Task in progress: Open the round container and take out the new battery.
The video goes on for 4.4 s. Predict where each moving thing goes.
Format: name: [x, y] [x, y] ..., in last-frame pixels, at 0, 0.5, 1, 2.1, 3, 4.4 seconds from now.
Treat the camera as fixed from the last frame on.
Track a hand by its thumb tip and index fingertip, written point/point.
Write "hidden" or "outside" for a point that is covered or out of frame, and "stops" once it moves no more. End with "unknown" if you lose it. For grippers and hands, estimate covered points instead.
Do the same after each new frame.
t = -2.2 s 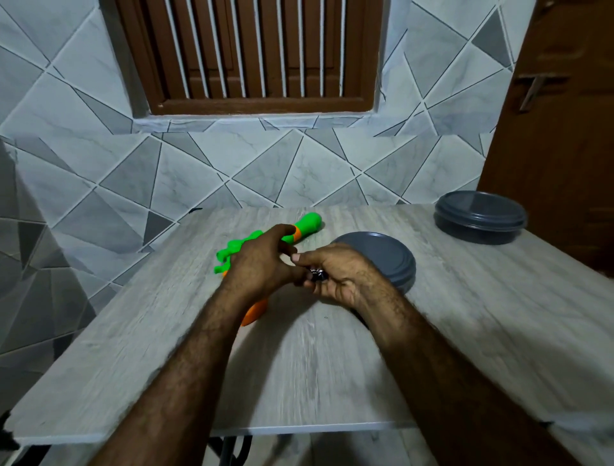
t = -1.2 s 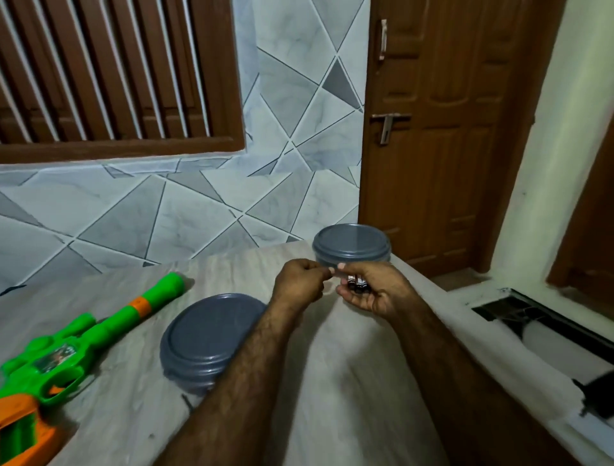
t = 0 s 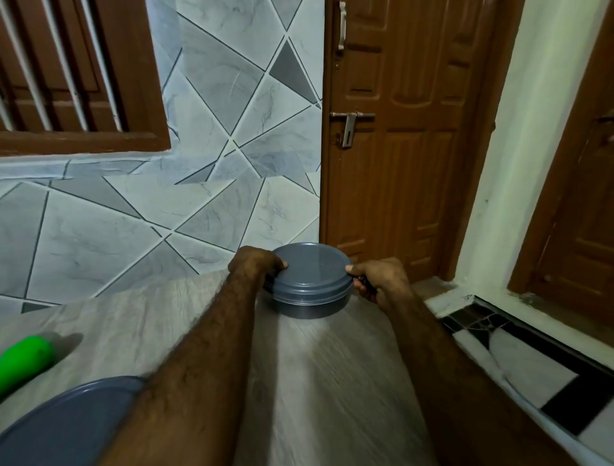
black old batteries: [366, 282] [370, 277] [381, 290] [381, 292] [376, 292] [369, 285]
gray round lid: [310, 267] [312, 276] [316, 293] [314, 295] [315, 298] [307, 299]
clear round container: [311, 303] [312, 313] [315, 335] [314, 339] [314, 344] [306, 346]
left hand: [294, 270]/[274, 272] [282, 279]/[268, 280] [291, 286]/[269, 282] [301, 291]/[281, 298] [296, 290]/[276, 298] [308, 295]/[290, 295]
right hand: [345, 270]/[349, 274] [359, 264]/[354, 267] [347, 273]/[364, 281] [348, 279]/[359, 282] [346, 278]/[354, 283] [339, 275]/[346, 279]

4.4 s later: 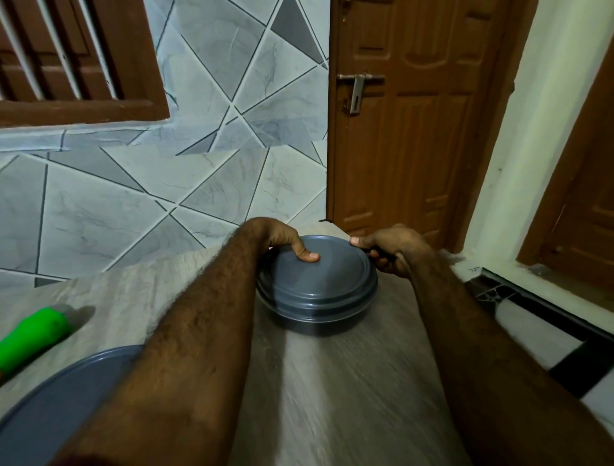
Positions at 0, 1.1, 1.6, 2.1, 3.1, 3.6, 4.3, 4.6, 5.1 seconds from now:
black old batteries: [382, 255] hidden hidden hidden [324, 302] [306, 331] stops
gray round lid: [318, 270] [316, 273] [315, 275] [319, 275] [247, 247] [258, 261] [311, 272] [321, 271] [329, 272]
left hand: [319, 265]/[300, 266] [316, 259]/[284, 266] unknown
right hand: [350, 245]/[357, 249] [341, 243]/[353, 246] [338, 246]/[349, 242] [342, 244]/[354, 249] [309, 279]/[308, 283] [328, 231]/[323, 244] [348, 245]/[355, 254] [359, 246]/[366, 254] [372, 250]/[377, 263]

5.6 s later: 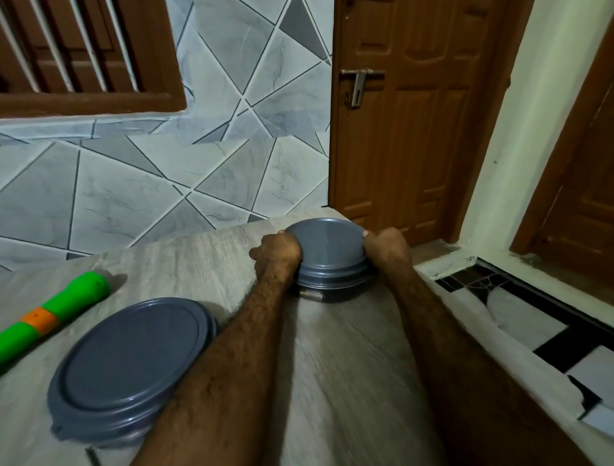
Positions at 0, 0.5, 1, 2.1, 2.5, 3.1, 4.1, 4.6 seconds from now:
gray round lid: [328, 245] [328, 245] [298, 253] [246, 338] stops
gray round lid: [129, 360] [129, 360] [129, 360] [138, 361] [113, 382] [118, 372] [65, 350] [210, 286]
clear round container: hidden hidden hidden [152, 412] [140, 420] [186, 388] [130, 396] [129, 366]
left hand: [278, 232]/[273, 245] [283, 225]/[273, 244] [251, 232]/[250, 243] [76, 382]/[64, 401] [76, 382]/[60, 392] [19, 385]/[35, 389] [51, 406]/[68, 387] [35, 399]/[32, 389]
right hand: [362, 234]/[369, 242] [368, 233]/[373, 246] [313, 222]/[320, 220] [167, 337]/[200, 319] [87, 373]/[102, 348] [4, 437]/[21, 396] [9, 377]/[22, 337] [247, 235]/[260, 233]

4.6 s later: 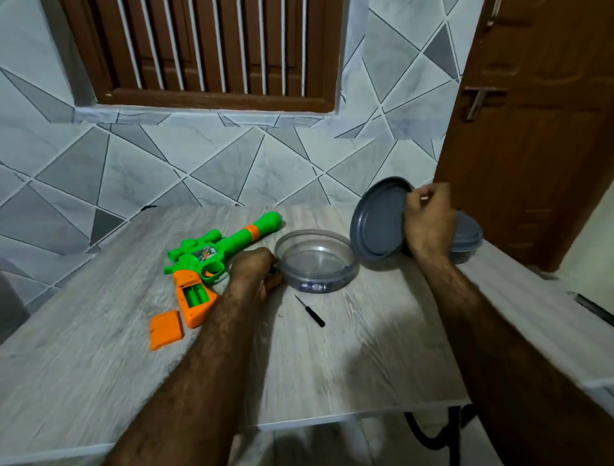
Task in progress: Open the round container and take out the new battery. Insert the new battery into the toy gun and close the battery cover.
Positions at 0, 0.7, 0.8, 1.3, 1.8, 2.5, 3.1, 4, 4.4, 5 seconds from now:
gray round lid: [382, 219] [403, 264] [404, 273] [400, 274] [397, 275] [408, 274] stops
blue battery: hidden hidden hidden hidden hidden hidden hidden [323, 230] [311, 234] [235, 262]
blue battery: hidden hidden hidden hidden hidden hidden hidden [309, 237] [301, 245] [187, 265]
blue battery: hidden hidden hidden hidden hidden hidden hidden [301, 228] [295, 231] [178, 265]
left hand: [272, 263]/[275, 255] [279, 254]/[278, 252] [279, 254]/[277, 254] [282, 257]/[280, 255] [285, 256]/[282, 257] [324, 268]/[327, 264] [334, 264]/[323, 262] [309, 231]/[313, 226] [303, 240]/[308, 231] [196, 243]/[203, 248]
right hand: [416, 190]/[420, 192] [449, 268]/[445, 277] [450, 272]/[448, 283] [438, 276]/[444, 274] [418, 270]/[423, 263] [342, 262]/[339, 248] [341, 258]/[339, 253] [323, 223]/[323, 218] [305, 219]/[310, 218] [229, 248]/[235, 243]

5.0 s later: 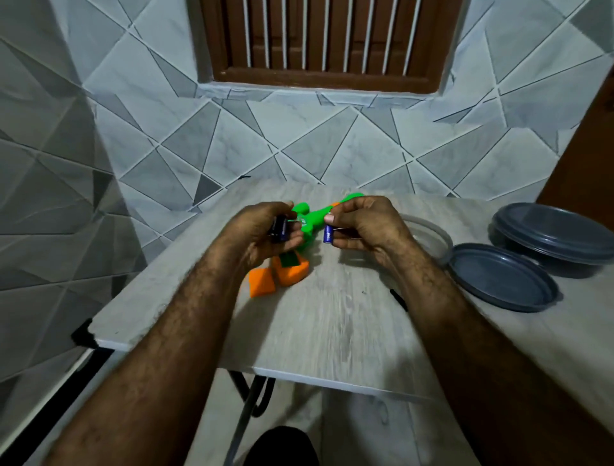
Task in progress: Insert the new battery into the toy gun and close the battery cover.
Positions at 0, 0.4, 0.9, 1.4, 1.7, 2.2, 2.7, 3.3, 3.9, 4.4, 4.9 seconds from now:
green and orange toy gun: [307, 229] [307, 229] [282, 232] [279, 232] [277, 233] [278, 232] [275, 230] [279, 225] [279, 225] [283, 229] [283, 228]
blue battery: [328, 233] [296, 247] [287, 254] [284, 262] [284, 262] [283, 259] [283, 255] hidden hidden hidden hidden
blue battery: [285, 230] [250, 247] [252, 260] [249, 236] [249, 236] [249, 236] [252, 236] [263, 244] [288, 238] [291, 254] [290, 247]
blue battery: [277, 228] [244, 248] hidden hidden hidden hidden hidden [255, 244] [267, 242] hidden hidden
left hand: [295, 211]/[300, 216] [259, 236]/[263, 237] [275, 246]/[269, 247] [272, 248]/[275, 248] [272, 249]/[274, 249] [277, 248]/[272, 248] [278, 250]/[274, 248] [262, 235]/[272, 237] [271, 233]/[280, 234] [269, 240]/[274, 239] [275, 242]/[276, 239]
right hand: [324, 219]/[330, 215] [291, 235]/[297, 228] [281, 243]/[290, 241] [274, 248]/[280, 246] [275, 250]/[281, 248] [286, 259]/[279, 254] [283, 249]/[284, 250] [285, 232]/[281, 232] [289, 236]/[287, 226] [290, 245]/[292, 235] [295, 238]/[294, 230]

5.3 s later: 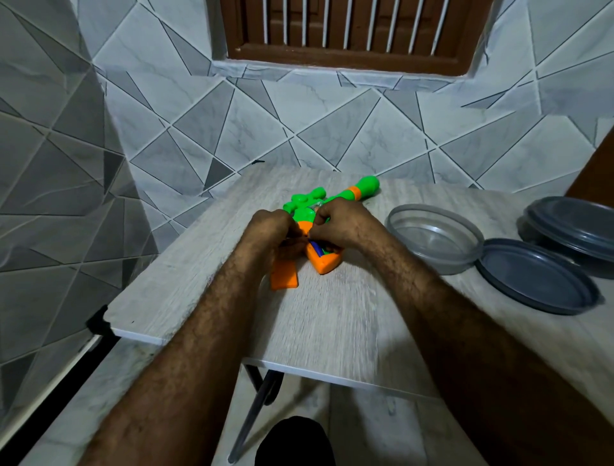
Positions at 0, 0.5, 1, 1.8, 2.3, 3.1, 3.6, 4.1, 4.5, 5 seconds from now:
green and orange toy gun: [307, 216] [309, 217] [308, 217] [311, 218] [315, 218] [328, 236] [318, 219] [315, 219] [321, 217] [321, 217]
blue battery: hidden hidden hidden hidden hidden [312, 223] [332, 233] [329, 234] [322, 220] [324, 219]
left hand: [297, 231]/[299, 229] [296, 230]/[301, 230] [294, 229]/[299, 230] [297, 229]/[299, 228] [301, 230]/[304, 230] [314, 208]/[326, 215] [306, 229]/[312, 230] [312, 238]/[314, 228] [323, 228]/[321, 228] [319, 219]/[317, 226]
right hand: [312, 231]/[315, 233] [311, 238]/[318, 231] [317, 246]/[317, 237] [323, 247]/[320, 239] [328, 249]/[323, 243] [323, 215]/[328, 205] [328, 234]/[329, 219] [325, 230]/[327, 218] [325, 213]/[332, 215] [324, 231]/[319, 208]

